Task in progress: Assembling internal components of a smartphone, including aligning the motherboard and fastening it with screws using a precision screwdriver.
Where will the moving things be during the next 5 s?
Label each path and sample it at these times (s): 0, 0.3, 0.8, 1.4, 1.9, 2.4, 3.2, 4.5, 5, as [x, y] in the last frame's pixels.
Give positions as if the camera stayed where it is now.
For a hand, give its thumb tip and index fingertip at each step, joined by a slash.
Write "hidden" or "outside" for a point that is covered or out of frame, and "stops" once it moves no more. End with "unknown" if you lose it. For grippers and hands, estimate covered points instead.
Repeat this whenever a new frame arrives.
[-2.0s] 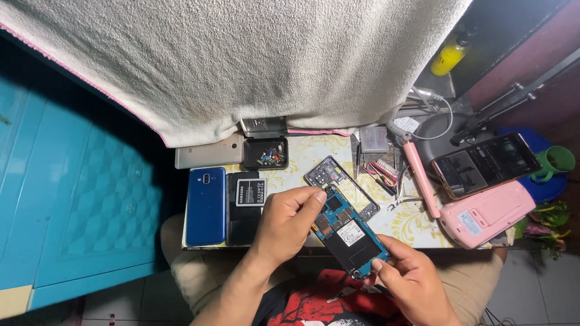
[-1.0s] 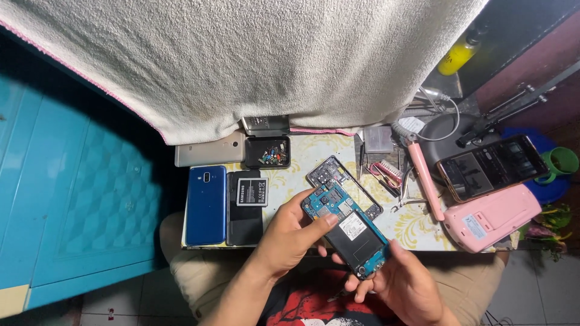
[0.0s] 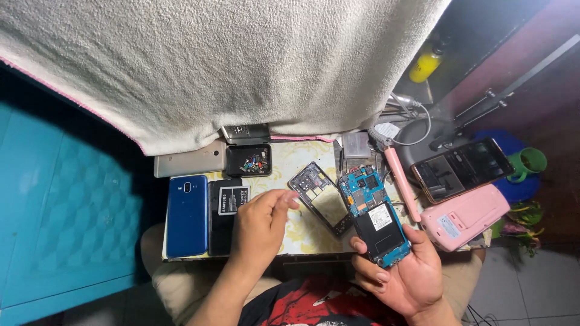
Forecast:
smartphone screen assembly with blue motherboard: [374, 216] [311, 240] [299, 239] [317, 246] [315, 255] [313, 248] [312, 250] [317, 256] [310, 251]
small pink brush: [364, 181] [364, 181] [366, 179] [331, 201] [325, 209] [312, 223] [319, 205] [336, 195] [337, 198]
left hand: [286, 196]/[295, 196] [270, 203]/[302, 181] [261, 204]/[297, 178] [268, 202]/[331, 186] [279, 201]/[344, 198] [273, 198]/[336, 194] [269, 194]/[338, 188] [314, 211]/[353, 242] [299, 203]/[351, 233]
right hand: [404, 225]/[361, 221] [343, 235]/[313, 263] [374, 197]/[379, 187] [348, 217]/[353, 222] [337, 224]/[333, 205] [322, 240]/[318, 224] [330, 222]/[327, 207] [347, 204]/[332, 191] [346, 205]/[335, 198]

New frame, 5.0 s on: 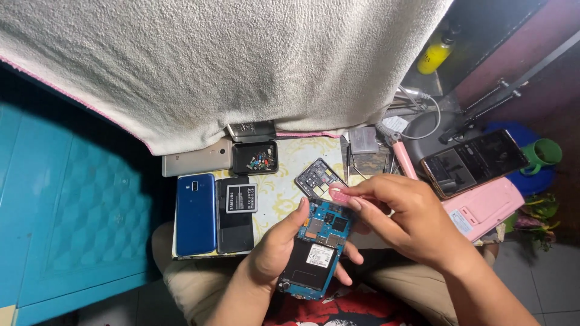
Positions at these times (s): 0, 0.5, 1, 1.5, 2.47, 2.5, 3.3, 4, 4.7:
smartphone screen assembly with blue motherboard: [316, 249] [301, 222] [294, 205] [287, 205] [315, 231] [315, 231] [298, 225] [371, 206] [386, 210]
black and silver phone midframe: [325, 187] [325, 187] [325, 187] [325, 187] [325, 187] [325, 187] [325, 187] [325, 187] [332, 202]
small pink brush: [343, 196] [331, 223] [337, 244] [330, 249] [346, 208] [347, 207] [375, 173] [368, 161] [368, 161]
left hand: [304, 201]/[358, 230] [272, 175]/[328, 176] [248, 177]/[283, 155] [235, 204]/[250, 168] [270, 211]/[297, 178] [270, 211]/[298, 179] [293, 203]/[287, 170] [311, 193]/[303, 169] [299, 178]/[308, 168]
right hand: [352, 203]/[341, 196] [338, 241]/[330, 226] [337, 265]/[345, 250] [330, 266]/[337, 261] [351, 224]/[352, 214] [354, 217]/[352, 209] [384, 183]/[393, 160] [384, 218]/[359, 207] [404, 219]/[387, 206]

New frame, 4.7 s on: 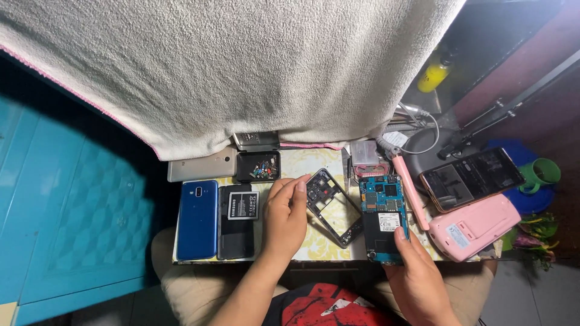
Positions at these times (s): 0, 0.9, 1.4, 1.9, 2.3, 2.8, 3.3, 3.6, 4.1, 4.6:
smartphone screen assembly with blue motherboard: [384, 219] [385, 214] [348, 214] [339, 213] [339, 213] [337, 213] [333, 211] [330, 210] [327, 209] [328, 226]
black and silver phone midframe: [333, 207] [325, 217] [330, 220] [331, 215] [330, 214] [330, 214] [326, 211] [323, 210] [322, 208] [331, 222]
left hand: [300, 185]/[309, 176] [290, 193]/[317, 170] [297, 191]/[324, 170] [298, 192]/[323, 167] [299, 192]/[325, 168] [298, 193]/[324, 169] [295, 193]/[320, 169] [315, 194]/[317, 170] [309, 193]/[314, 169] [312, 198]/[317, 191]
right hand: [402, 228]/[385, 215] [401, 223]/[375, 211] [364, 236]/[355, 205] [346, 243]/[346, 205] [344, 243]/[342, 208] [339, 242]/[339, 208] [334, 237]/[332, 205] [328, 238]/[328, 205] [366, 210]/[355, 197] [350, 222]/[335, 222]

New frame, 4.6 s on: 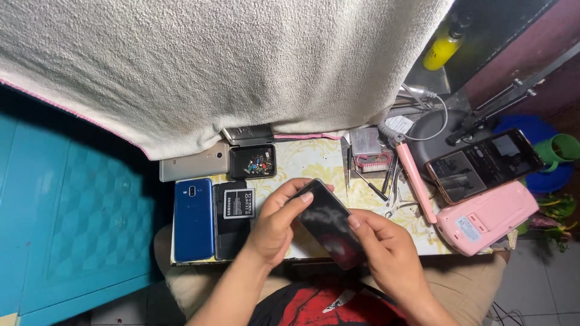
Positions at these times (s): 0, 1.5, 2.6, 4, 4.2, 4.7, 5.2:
smartphone screen assembly with blue motherboard: [330, 225] [337, 200] [327, 217] [345, 239] [341, 239] [338, 232] [331, 244]
black and silver phone midframe: [330, 225] [337, 202] [327, 219] [345, 241] [341, 241] [338, 234] [331, 245]
left hand: [311, 196]/[317, 187] [307, 177]/[320, 170] [308, 218]/[311, 215] [332, 248]/[342, 231] [330, 246]/[340, 238] [321, 237]/[332, 229] [334, 253]/[341, 238]
right hand: [353, 219]/[337, 219] [348, 226]/[332, 215] [346, 229]/[344, 212] [366, 246]/[358, 228] [362, 247]/[357, 234] [362, 237]/[352, 228] [346, 241]/[342, 239]

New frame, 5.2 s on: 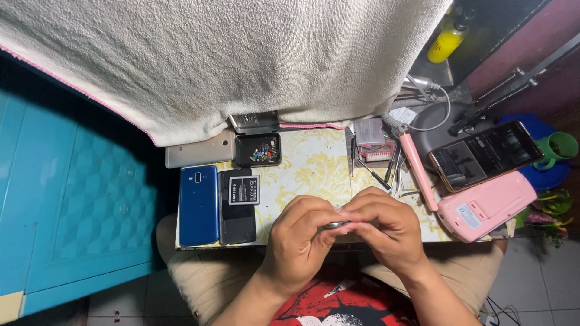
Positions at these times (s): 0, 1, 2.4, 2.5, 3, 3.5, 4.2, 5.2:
smartphone screen assembly with blue motherboard: [336, 225] [341, 206] [340, 230] [338, 229] [323, 215] [295, 216] [296, 204] [305, 213]
black and silver phone midframe: [336, 225] [341, 206] [340, 230] [338, 229] [323, 215] [295, 216] [296, 204] [305, 213]
left hand: [340, 229]/[347, 217] [309, 205]/[313, 188] [325, 209]/[335, 212] [322, 209]/[332, 212] [310, 202]/[312, 194] [285, 200]/[273, 172] [286, 197]/[267, 169] [302, 199]/[290, 165]
right hand: [350, 223]/[346, 222] [356, 200]/[359, 181] [345, 211]/[341, 180] [343, 212]/[343, 178] [328, 236]/[336, 191] [319, 246]/[317, 216] [329, 179]/[324, 162] [378, 180]/[387, 181]

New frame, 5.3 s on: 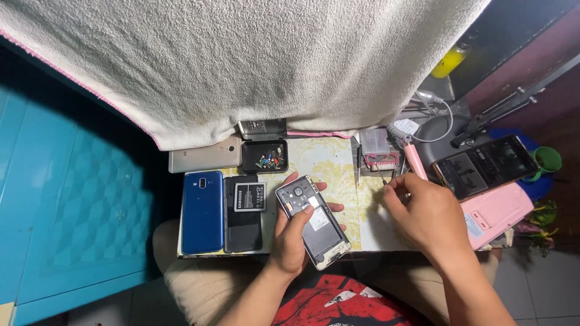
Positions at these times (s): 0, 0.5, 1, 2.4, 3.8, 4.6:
smartphone screen assembly with blue motherboard: [314, 223] [312, 222] [313, 223] [308, 214] [315, 210] [325, 206]
black and silver phone midframe: [314, 223] [312, 222] [313, 223] [308, 214] [315, 210] [325, 206]
black precision screwdriver: [386, 184] [384, 192] [390, 198] hidden [316, 170] [340, 163]
left hand: [311, 208]/[300, 175] [310, 207]/[299, 175] [312, 207]/[303, 175] [297, 206]/[299, 194] [307, 206]/[304, 153] [311, 179]/[322, 146]
right hand: [388, 191]/[393, 193] [384, 205]/[391, 202] [405, 202]/[405, 208] [266, 153]/[271, 147] [321, 167]/[324, 162] [352, 170]/[341, 160]

